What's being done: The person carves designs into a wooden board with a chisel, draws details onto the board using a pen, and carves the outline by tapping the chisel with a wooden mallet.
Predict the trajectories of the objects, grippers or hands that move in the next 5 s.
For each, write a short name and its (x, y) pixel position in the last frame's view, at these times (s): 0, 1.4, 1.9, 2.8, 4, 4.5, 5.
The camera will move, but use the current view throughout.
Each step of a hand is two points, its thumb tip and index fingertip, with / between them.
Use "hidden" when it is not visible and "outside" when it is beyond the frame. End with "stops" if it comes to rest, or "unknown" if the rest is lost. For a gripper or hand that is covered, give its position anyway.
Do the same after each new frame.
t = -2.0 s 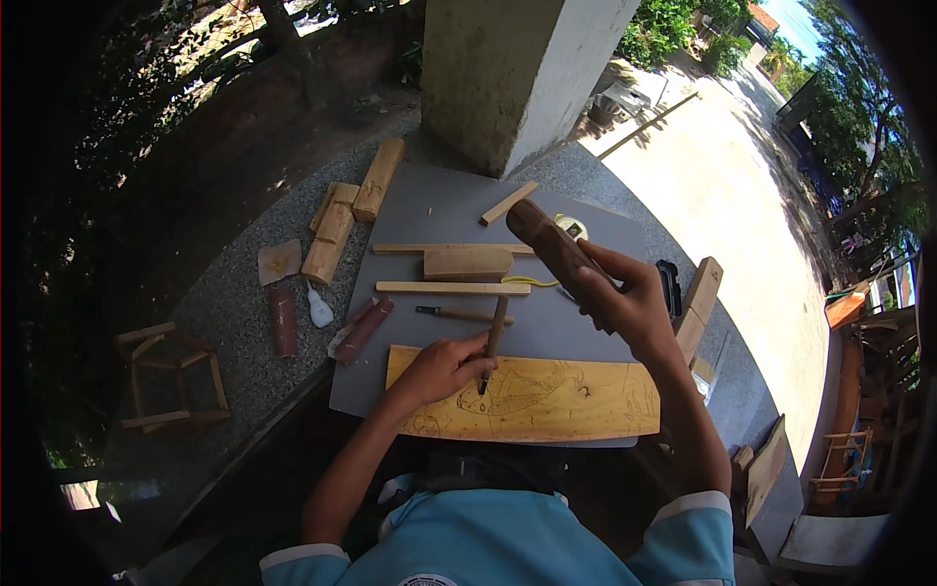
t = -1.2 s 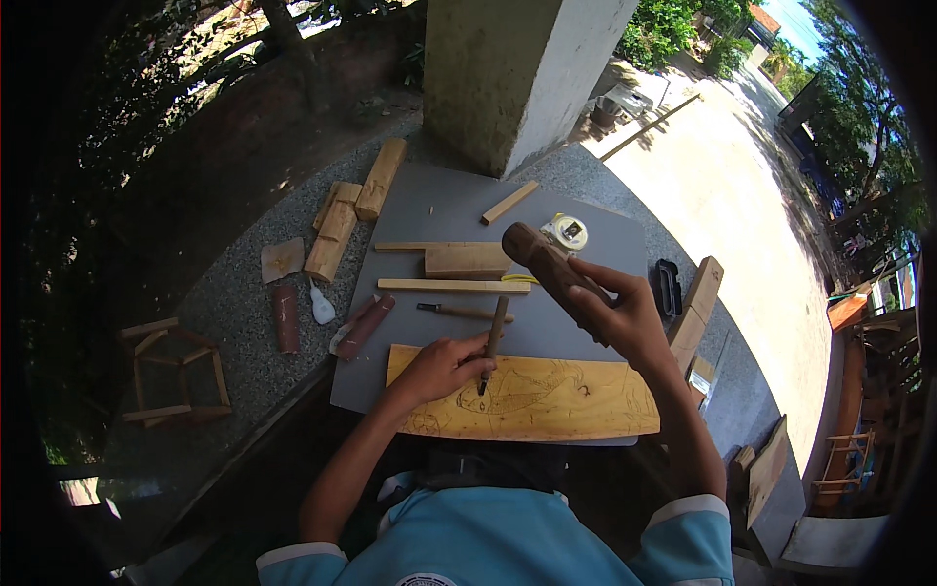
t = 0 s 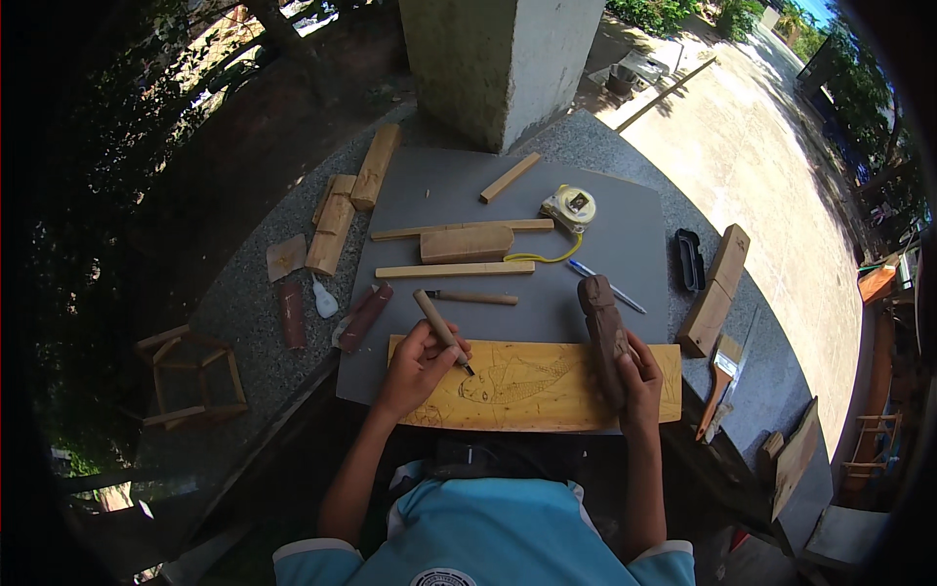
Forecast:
dark brown wooden mallet: (605, 337) (606, 338) (605, 338) (604, 339) (601, 335) (537, 380) (525, 388)
wooden-handled chisel: (442, 330) (481, 348) (479, 354) (482, 361) (488, 360) hidden hidden
left hand: (459, 351)/(456, 333) (483, 369)/(488, 349) (481, 374)/(488, 356) (481, 379)/(487, 361) stops
right hand: (621, 358)/(619, 334) (618, 357)/(620, 331) (619, 356)/(619, 331) (613, 360)/(617, 330) (606, 362)/(614, 328) (551, 449)/(566, 356) (545, 466)/(580, 358)

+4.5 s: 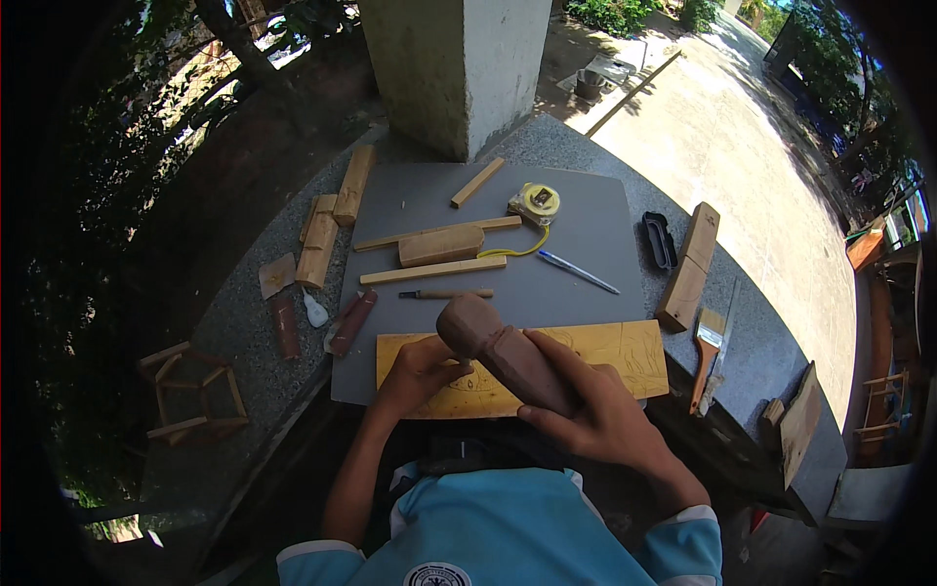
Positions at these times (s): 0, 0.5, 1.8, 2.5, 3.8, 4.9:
dark brown wooden mallet: (509, 356) (493, 355) (593, 322) stops
wooden-handled chisel: hidden hidden (445, 360) (446, 322) (457, 321) (457, 321)
wooden-handled chisel: (444, 293) (444, 293) (444, 293) (444, 293) (431, 333) (453, 340)
left hand: (467, 370)/(469, 350) (469, 373)/(465, 350) (459, 372)/(461, 361) (435, 332)/(439, 310) (453, 359)/(453, 342) (466, 367)/(471, 357)
right hand: (532, 422)/(534, 331) (523, 433)/(539, 321) (585, 344)/(600, 314) (590, 341)/(600, 312) (591, 336)/(593, 317) (592, 336)/(591, 318)

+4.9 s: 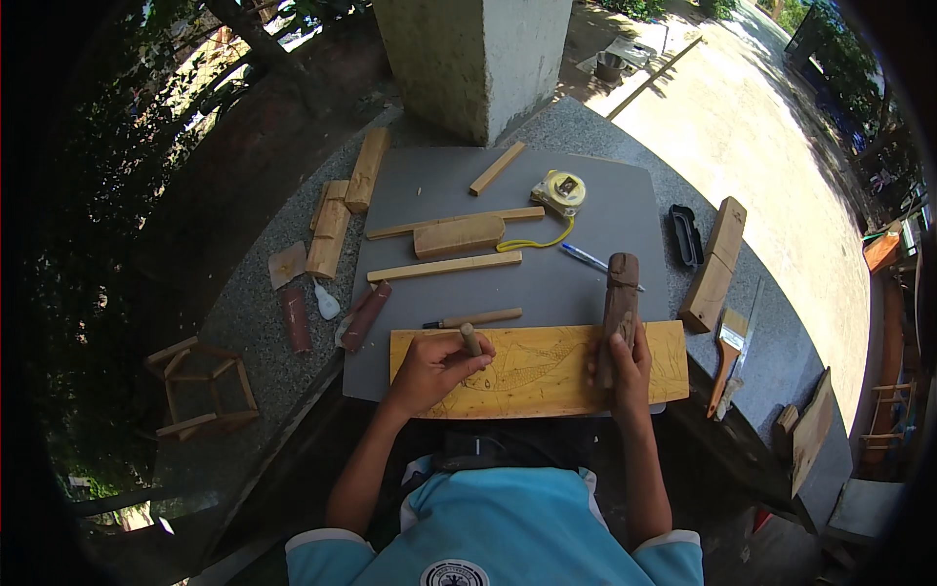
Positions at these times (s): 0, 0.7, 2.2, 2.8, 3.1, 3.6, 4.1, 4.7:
dark brown wooden mallet: (619, 318) (569, 320) (603, 329) (598, 325) (596, 326) (591, 324) (467, 362) (562, 316)
wooden-handled chisel: (471, 343) (484, 348) (438, 329) (446, 369) (445, 385) (450, 376) (444, 375) (438, 374)
left hand: (484, 364)/(489, 353) (492, 366)/(492, 355) (463, 355)/(465, 332) (464, 376)/(463, 364) (461, 383)/(462, 375) (467, 379)/(464, 369) (469, 381)/(462, 353) (466, 371)/(466, 356)
right hand: (615, 335)/(614, 315) (572, 368)/(598, 297) (596, 354)/(622, 307) (593, 354)/(617, 305) (590, 356)/(614, 307) (585, 356)/(607, 306) (532, 440)/(501, 339) (573, 389)/(581, 296)

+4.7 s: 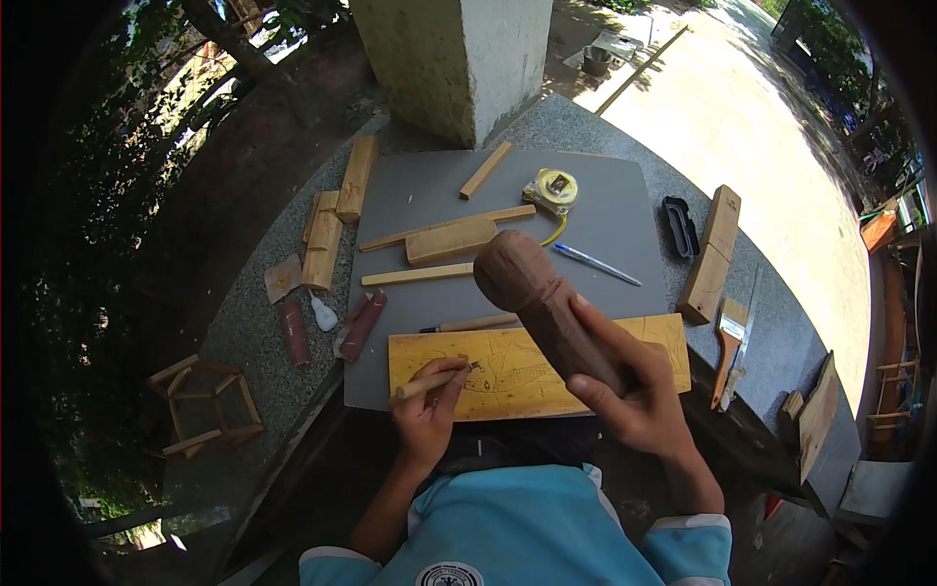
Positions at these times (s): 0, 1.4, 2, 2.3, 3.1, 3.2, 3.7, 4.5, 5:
dark brown wooden mallet: (553, 318) (558, 351) (548, 357) (541, 356) (506, 356) (502, 356) (542, 348) (615, 339) (647, 351)
wooden-handled chisel: (435, 381) (470, 356) (465, 359) (462, 357) (471, 354) (472, 354) (479, 352) (438, 300) (397, 369)
left hand: (463, 376)/(462, 362) (478, 371)/(481, 352) (477, 374)/(479, 359) (474, 371)/(478, 358) (482, 370)/(480, 356) (476, 359)/(476, 342) (482, 371)/(496, 352) (448, 311)/(463, 293) (396, 384)/(390, 366)
right hand: (568, 390)/(571, 297) (573, 419)/(579, 336) (566, 421)/(567, 339) (560, 422)/(559, 340) unknown

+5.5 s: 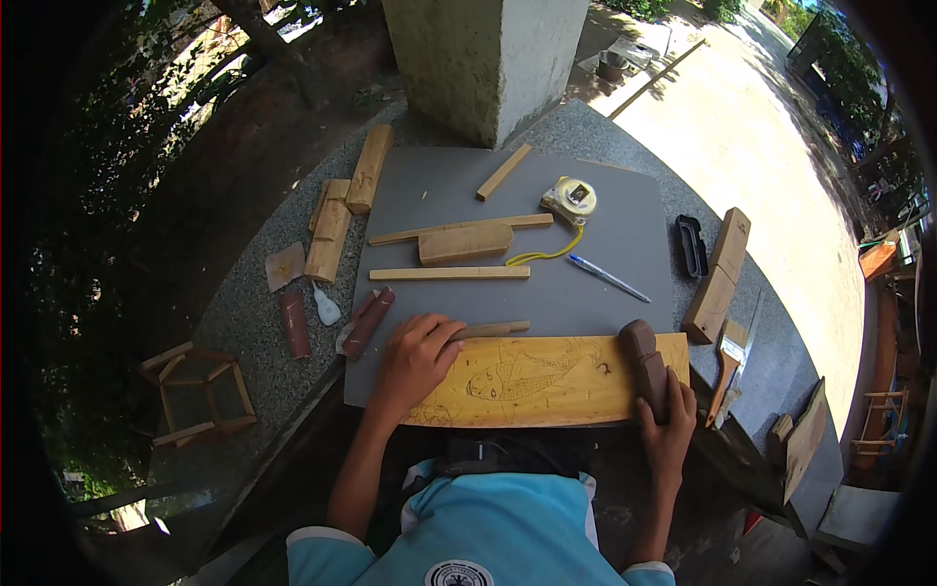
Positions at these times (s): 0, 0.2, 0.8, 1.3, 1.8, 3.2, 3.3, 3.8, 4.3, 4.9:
dark brown wooden mallet: (647, 366) (648, 367) (649, 367) (645, 369) (645, 369) (654, 363) (652, 360) (642, 358) (457, 367) (465, 354)
wooden-handled chisel: (434, 338) (447, 325) (461, 331) (479, 329) (500, 313) (429, 367) (433, 372) (437, 371) hidden hidden
left hand: (456, 343)/(457, 326) (466, 343)/(459, 329) (473, 343)/(469, 327) (491, 350)/(495, 339) (480, 366)/(478, 346) (471, 379)/(464, 364) (471, 382)/(468, 366) (471, 379)/(470, 368) (474, 376)/(472, 365) (479, 374)/(482, 364)
right hand: (643, 405)/(672, 370) (642, 403)/(672, 368) (642, 404)/(672, 367) (468, 299)/(459, 274) (514, 255)/(494, 286) (637, 394)/(672, 349) (634, 392)/(673, 349) (626, 388)/(659, 343) (511, 427)/(487, 373) (498, 405)/(460, 324)

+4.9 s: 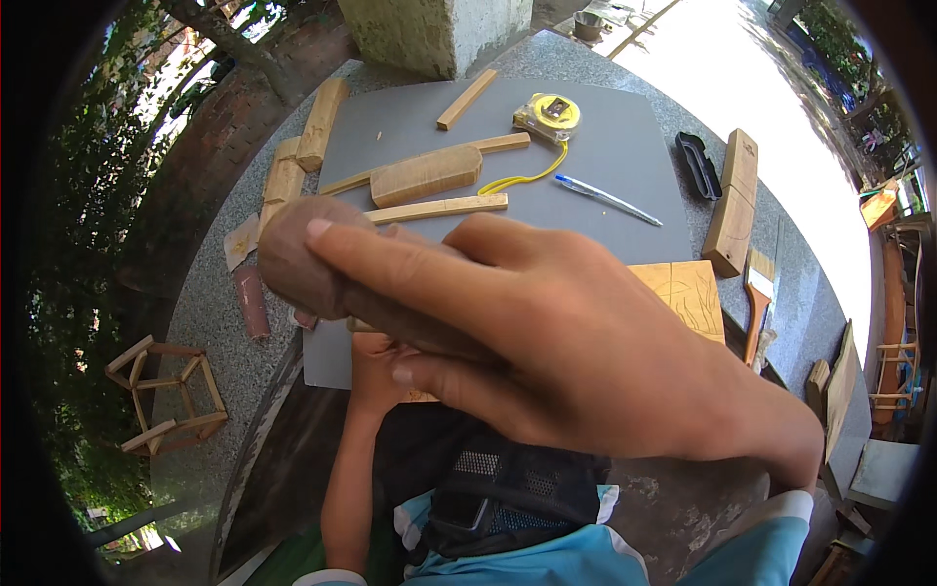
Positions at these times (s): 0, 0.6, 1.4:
dark brown wooden mallet: (388, 293) (655, 325) (665, 418)
wooden-handled chisel: hidden (415, 313) (543, 370)
left hand: (447, 336)/(450, 322) (459, 324)/(448, 308) (543, 381)/(560, 350)
right hand: (453, 370)/(367, 240) (656, 325)/(677, 281) (649, 441)/(708, 379)

